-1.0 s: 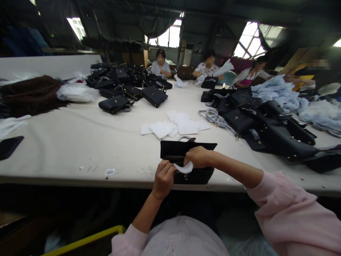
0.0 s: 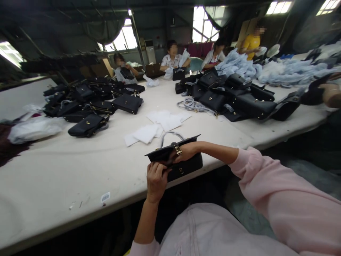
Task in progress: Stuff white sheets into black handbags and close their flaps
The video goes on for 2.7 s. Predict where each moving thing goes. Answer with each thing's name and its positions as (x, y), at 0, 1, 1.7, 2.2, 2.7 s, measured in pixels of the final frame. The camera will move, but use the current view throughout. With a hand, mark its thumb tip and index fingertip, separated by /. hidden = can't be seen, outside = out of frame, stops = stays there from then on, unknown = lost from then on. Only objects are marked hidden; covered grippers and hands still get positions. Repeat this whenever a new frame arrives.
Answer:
left hand: (169, 168)/(167, 171) (186, 156)/(189, 156) (177, 161)/(183, 163) (194, 156)/(194, 149) (189, 155)/(187, 154)
right hand: (177, 160)/(173, 161) (196, 155)/(194, 155) (198, 154)/(189, 152) (198, 153)/(190, 148) (199, 158)/(195, 154)

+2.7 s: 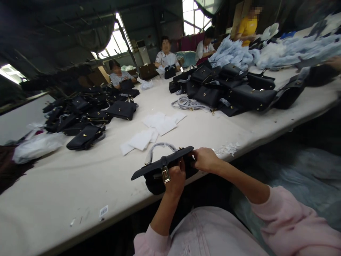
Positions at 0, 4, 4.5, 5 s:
black flap handbag: (122, 109) (148, 137) (166, 158) (162, 182)
white foam sheet: hidden hidden (150, 138) (134, 155)
right hand: (193, 163)/(189, 159) (168, 129)/(167, 125) (185, 166)/(184, 158) (187, 166)/(184, 162)

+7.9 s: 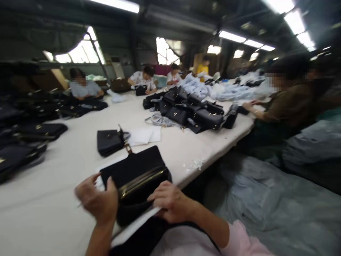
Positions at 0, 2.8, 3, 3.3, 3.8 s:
black flap handbag: (137, 183) (143, 173) (135, 165) (127, 176) (111, 199)
white foam sheet: (136, 226) hidden (153, 174) (157, 174) (150, 193)
right hand: (155, 217)/(156, 214) (160, 191)/(156, 193) (162, 187)/(164, 180) (165, 190)/(158, 179) (162, 198)/(157, 189)

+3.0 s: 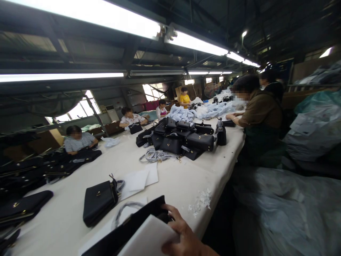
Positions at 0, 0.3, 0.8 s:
black flap handbag: (125, 231) (115, 255) outside
white foam sheet: (149, 238) (155, 236) outside
right hand: outside/(165, 243) outside/(159, 243) outside

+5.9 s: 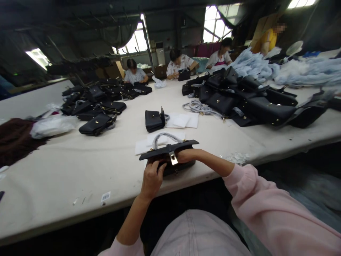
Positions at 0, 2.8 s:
black flap handbag: (170, 158) (174, 152)
left hand: (164, 164)/(164, 161) (157, 148)/(167, 151)
right hand: (168, 158)/(163, 158) (198, 147)/(195, 145)

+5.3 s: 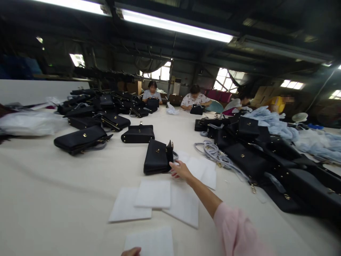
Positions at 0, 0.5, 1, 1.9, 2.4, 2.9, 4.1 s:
black flap handbag: (158, 157) (173, 145) hidden hidden hidden hidden hidden
right hand: (170, 163)/(173, 161) (181, 127)/(179, 132) unknown

